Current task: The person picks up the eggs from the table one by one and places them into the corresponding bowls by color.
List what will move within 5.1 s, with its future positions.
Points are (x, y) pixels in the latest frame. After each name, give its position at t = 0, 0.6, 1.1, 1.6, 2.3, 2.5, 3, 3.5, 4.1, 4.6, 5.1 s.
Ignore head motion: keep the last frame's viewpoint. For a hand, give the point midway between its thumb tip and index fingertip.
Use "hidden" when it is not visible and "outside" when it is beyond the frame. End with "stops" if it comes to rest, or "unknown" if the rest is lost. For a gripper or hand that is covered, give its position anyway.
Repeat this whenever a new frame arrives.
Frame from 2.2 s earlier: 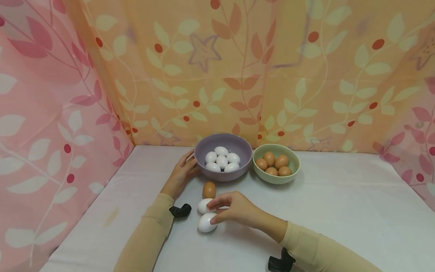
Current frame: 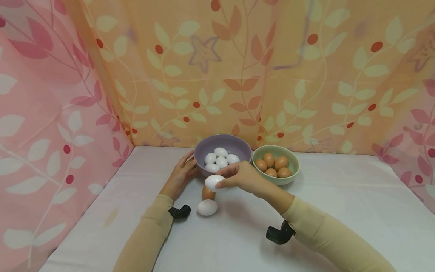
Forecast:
white egg: (215, 183) (219, 161) (220, 154) (222, 159) (224, 165) (224, 165) (224, 167) stops
right hand: (214, 182) (218, 160) (219, 152) (221, 156) (221, 164) (221, 165) (222, 167) (223, 168) (219, 169) (209, 192) (205, 202)

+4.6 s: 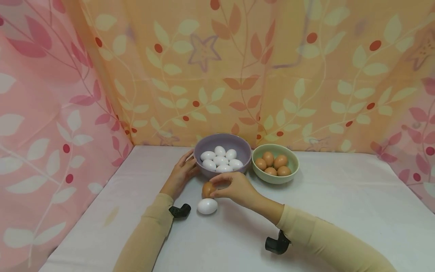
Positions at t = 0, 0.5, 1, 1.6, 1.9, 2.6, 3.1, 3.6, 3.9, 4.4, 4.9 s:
white egg: (207, 206) (207, 206) (207, 206) (204, 210) (206, 192) (217, 157) (218, 159) (218, 161) (219, 162) (219, 164) (219, 166)
right hand: (209, 191) (205, 201) (203, 206) (203, 210) (204, 191) (216, 157) (217, 158) (216, 160) (216, 161) (218, 162) (219, 164)

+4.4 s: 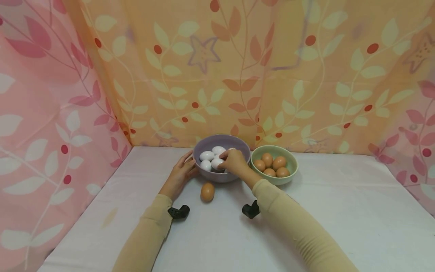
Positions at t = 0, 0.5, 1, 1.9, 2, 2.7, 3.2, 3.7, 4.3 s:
brown egg: (207, 193) (207, 193) (207, 193) (207, 193) (207, 193) (206, 192) (206, 194) (222, 190) (256, 171)
right hand: (217, 163) (218, 165) (216, 166) (212, 193) (211, 193) (206, 191) (206, 193) (222, 190) (257, 169)

